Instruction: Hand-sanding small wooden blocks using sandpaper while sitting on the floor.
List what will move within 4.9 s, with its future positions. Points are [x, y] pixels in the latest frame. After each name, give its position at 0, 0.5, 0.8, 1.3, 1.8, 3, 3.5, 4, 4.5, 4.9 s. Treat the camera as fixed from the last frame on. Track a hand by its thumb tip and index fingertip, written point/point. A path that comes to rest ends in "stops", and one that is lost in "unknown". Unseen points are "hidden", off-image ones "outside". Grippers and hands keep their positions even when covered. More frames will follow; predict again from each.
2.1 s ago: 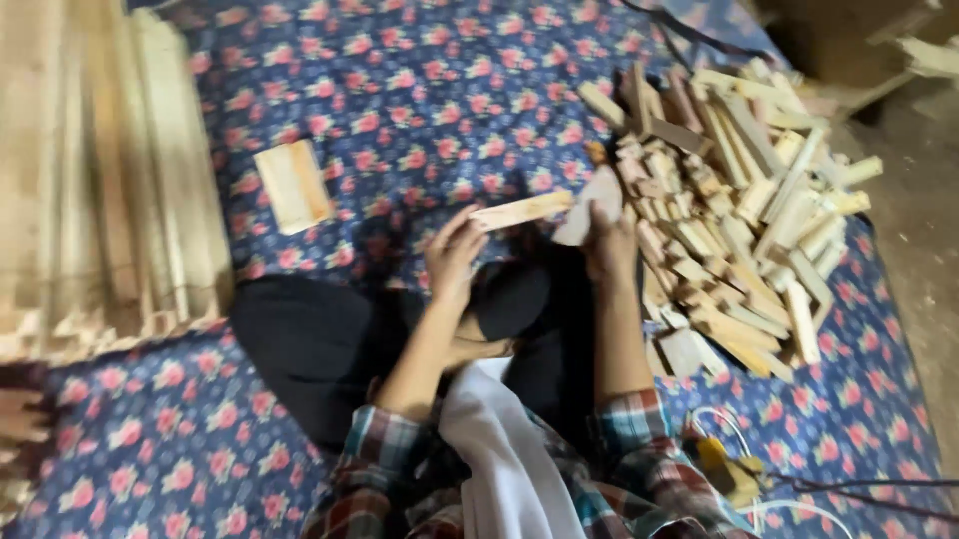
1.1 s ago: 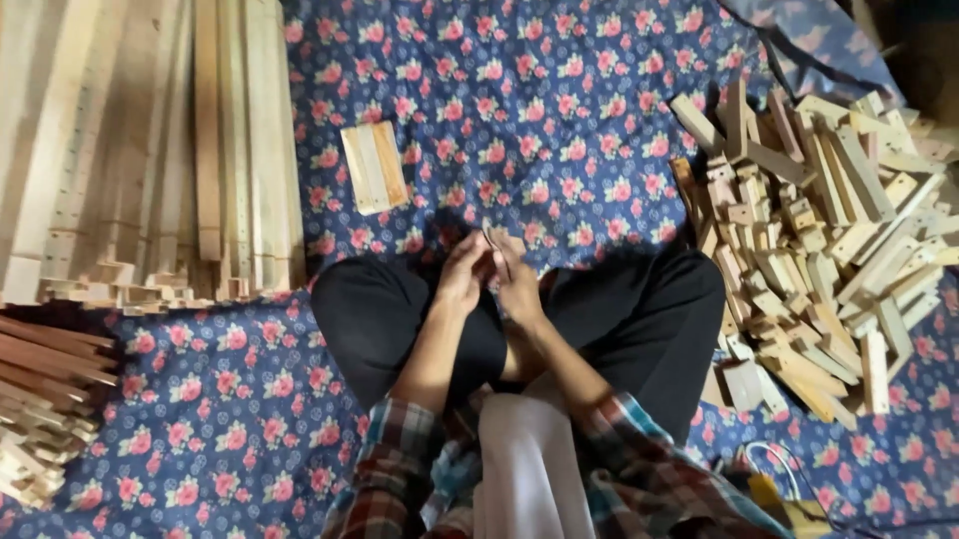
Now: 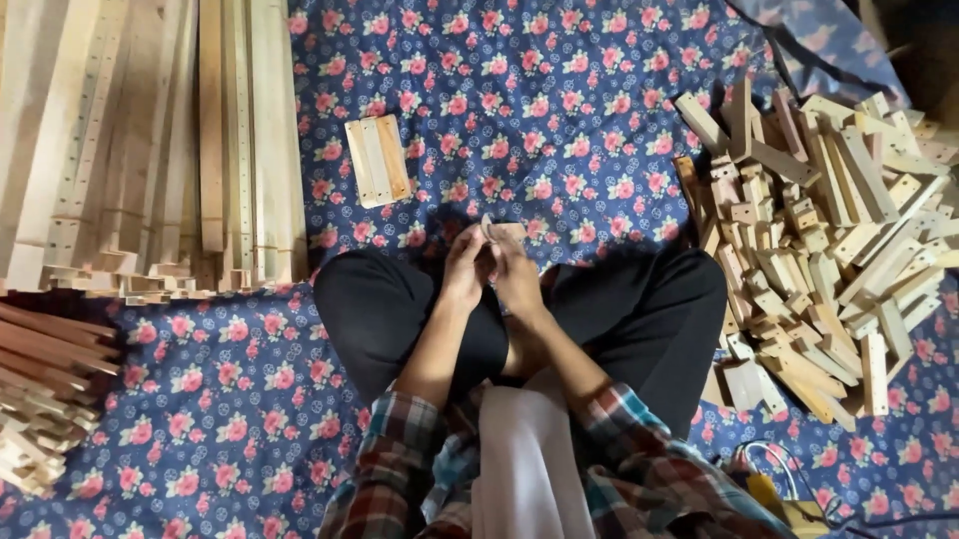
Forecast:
piece of sandpaper: [489, 229] [509, 225] [510, 248] [518, 230] [501, 230] [521, 242] [498, 238] [501, 237] [520, 232] [514, 233]
right hand: [494, 242]/[493, 248] [505, 238]/[501, 228] [505, 243]/[508, 238] [509, 242]/[510, 239] [500, 247]/[498, 245] [517, 253]/[511, 249] [499, 262]/[501, 247] [511, 244]/[505, 235] [514, 248]/[506, 240] [522, 256]/[511, 230]

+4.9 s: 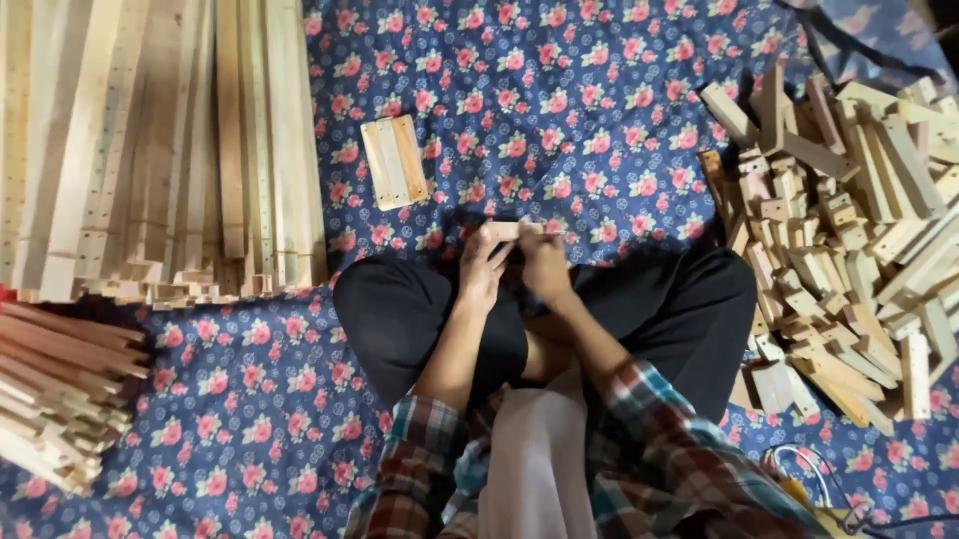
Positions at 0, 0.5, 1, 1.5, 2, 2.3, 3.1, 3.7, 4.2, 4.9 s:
piece of sandpaper: [527, 232] [532, 234] [529, 225] [531, 233] [568, 242] [535, 225] [530, 226] [546, 222] [569, 224] [519, 236]
left hand: [485, 230]/[488, 226] [490, 232]/[492, 225] [502, 232]/[503, 229] [495, 231]/[494, 225] [503, 243]/[499, 220] [506, 249]/[507, 232] [507, 250]/[509, 233] [507, 251]/[512, 238] [517, 248]/[507, 233] [504, 258]/[489, 242]
right hand: [536, 255]/[524, 229] [532, 245]/[525, 228] [522, 243]/[520, 239] [524, 247]/[519, 234] [577, 233]/[573, 222] [550, 248]/[527, 223] [537, 255]/[529, 228] [553, 251]/[532, 221] [575, 232]/[564, 210] [534, 263]/[514, 238]

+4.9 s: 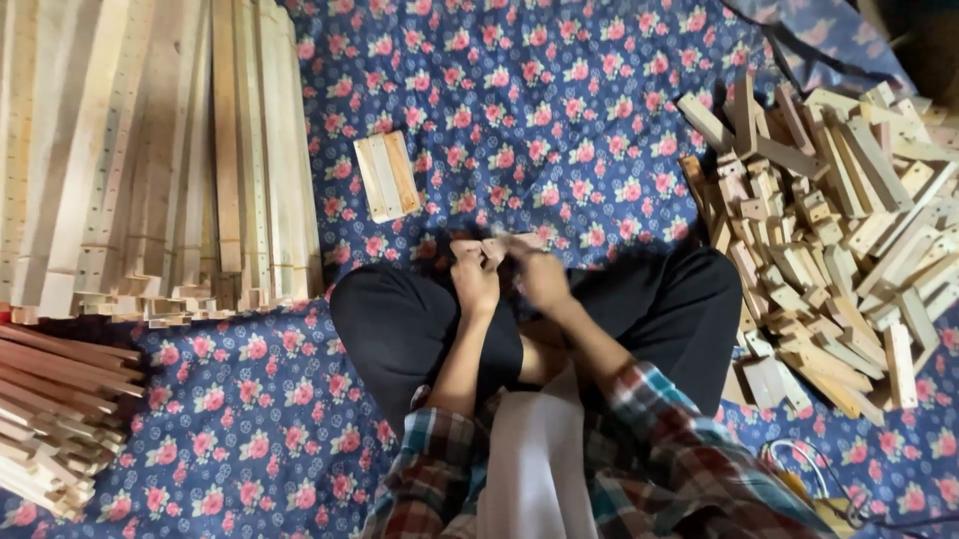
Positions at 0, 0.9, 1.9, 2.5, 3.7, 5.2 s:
piece of sandpaper: [506, 243] [529, 237] [533, 236] [520, 233] [534, 235] [501, 249]
right hand: [522, 269]/[501, 245] [539, 271]/[520, 241] [543, 267]/[522, 239] [533, 272]/[518, 242] [546, 257]/[522, 236] [521, 276]/[499, 248]

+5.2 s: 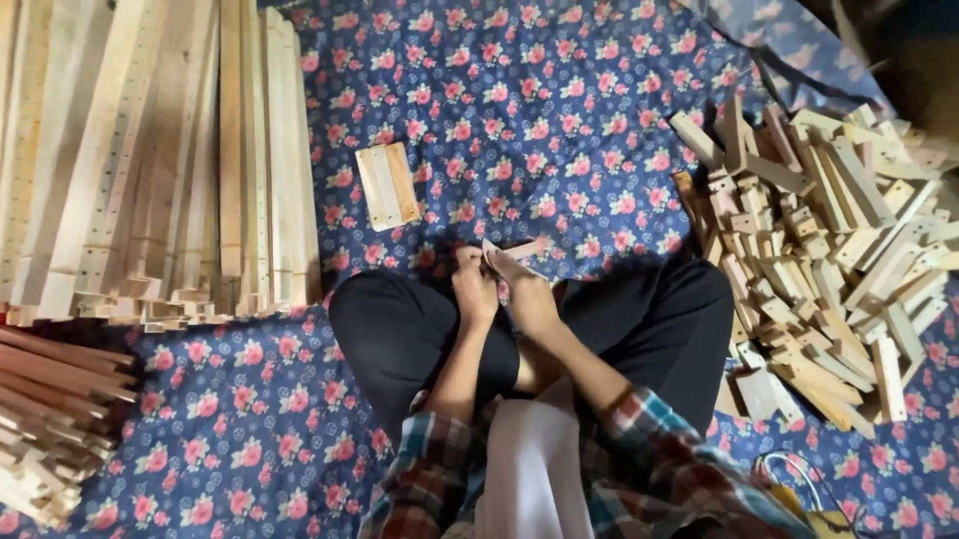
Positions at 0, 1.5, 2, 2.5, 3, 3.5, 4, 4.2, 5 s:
piece of sandpaper: [498, 258] [501, 252] [516, 245] [561, 236] [421, 199] [414, 208] [466, 211] [594, 213] [817, 353]
small pinkish wooden block: [518, 252] [511, 253] [498, 259] [490, 231] [382, 192] [396, 184] [395, 191] [390, 175] [390, 175]
left hand: [491, 262]/[484, 256] [492, 269]/[478, 254] [496, 267]/[482, 252] [490, 266]/[473, 254] [415, 218]/[399, 211] [400, 228]/[403, 226] [399, 223]/[394, 211] [452, 225]/[456, 217] [730, 310]/[719, 308]
right hand: [517, 284]/[496, 257] [520, 280]/[497, 258] [531, 271]/[510, 247] [574, 227]/[564, 226] [433, 180]/[434, 181] [426, 187]/[429, 191] [484, 198]/[477, 201] [614, 204]/[597, 210] [830, 349]/[821, 356]

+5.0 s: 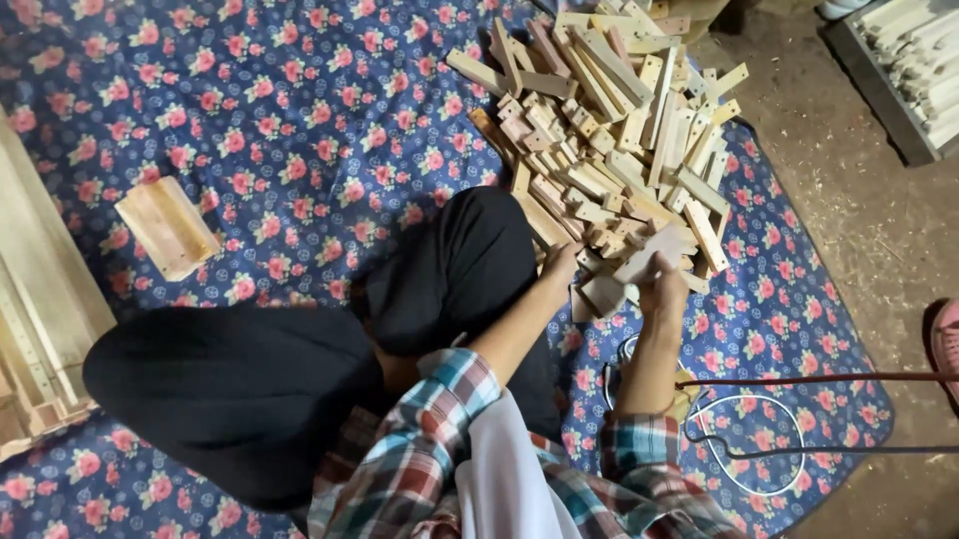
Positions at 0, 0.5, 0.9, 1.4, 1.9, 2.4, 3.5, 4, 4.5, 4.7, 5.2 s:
piece of sandpaper: [653, 253] [581, 245] [582, 230] [552, 212] [373, 228] [319, 254] [311, 252] [327, 244] [305, 257] [315, 256] [329, 245]
small tan wooden block: hidden hidden [546, 231] [508, 204] [325, 258] [308, 258] [312, 249] [311, 255] [321, 258] [313, 259] [313, 259]
left hand: [574, 242]/[567, 242] [552, 234]/[542, 238] [570, 243]/[538, 228] [523, 197]/[520, 197] [286, 257]/[292, 254] [286, 255]/[300, 257] [280, 250]/[298, 257] [282, 254]/[298, 260] [284, 259]/[291, 263] stops
right hand: [660, 247]/[659, 254] [584, 240]/[605, 247] [583, 239]/[593, 250] [546, 200]/[557, 199] [375, 227]/[381, 212] [332, 275]/[307, 247] [331, 271]/[296, 242] [345, 272]/[315, 251] [339, 290]/[305, 258] [343, 285]/[308, 255] [328, 275]/[315, 251]

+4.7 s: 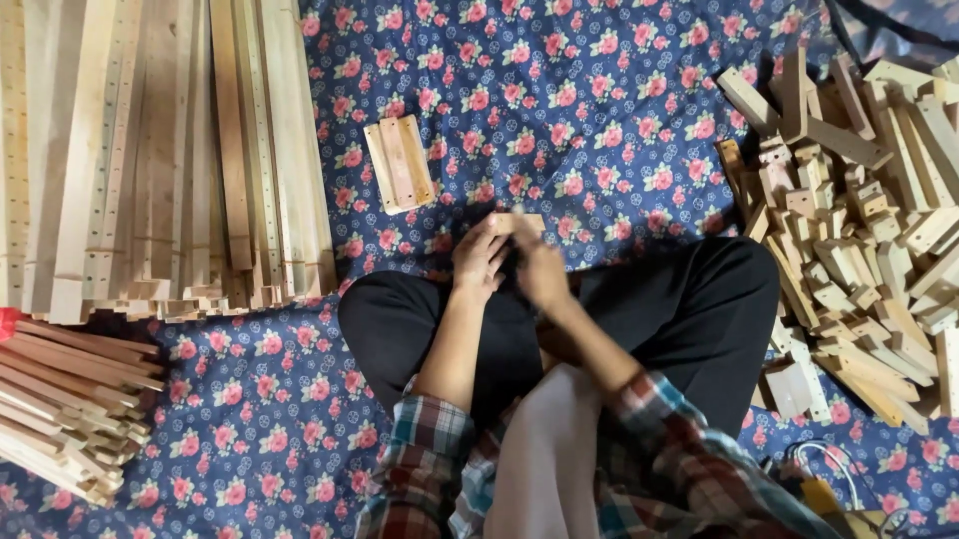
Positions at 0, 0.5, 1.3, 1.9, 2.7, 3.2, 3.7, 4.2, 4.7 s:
piece of sandpaper: [520, 222] [539, 217] [521, 212] [533, 214] [507, 208] [508, 208] [567, 211] [537, 210] [537, 203]
right hand: [533, 259]/[514, 218] [527, 246]/[523, 217] [528, 249]/[504, 210] [531, 253]/[516, 223] [530, 251]/[504, 214] [531, 253]/[511, 222] [569, 225]/[558, 192] [547, 241]/[523, 203] [545, 235]/[522, 193]

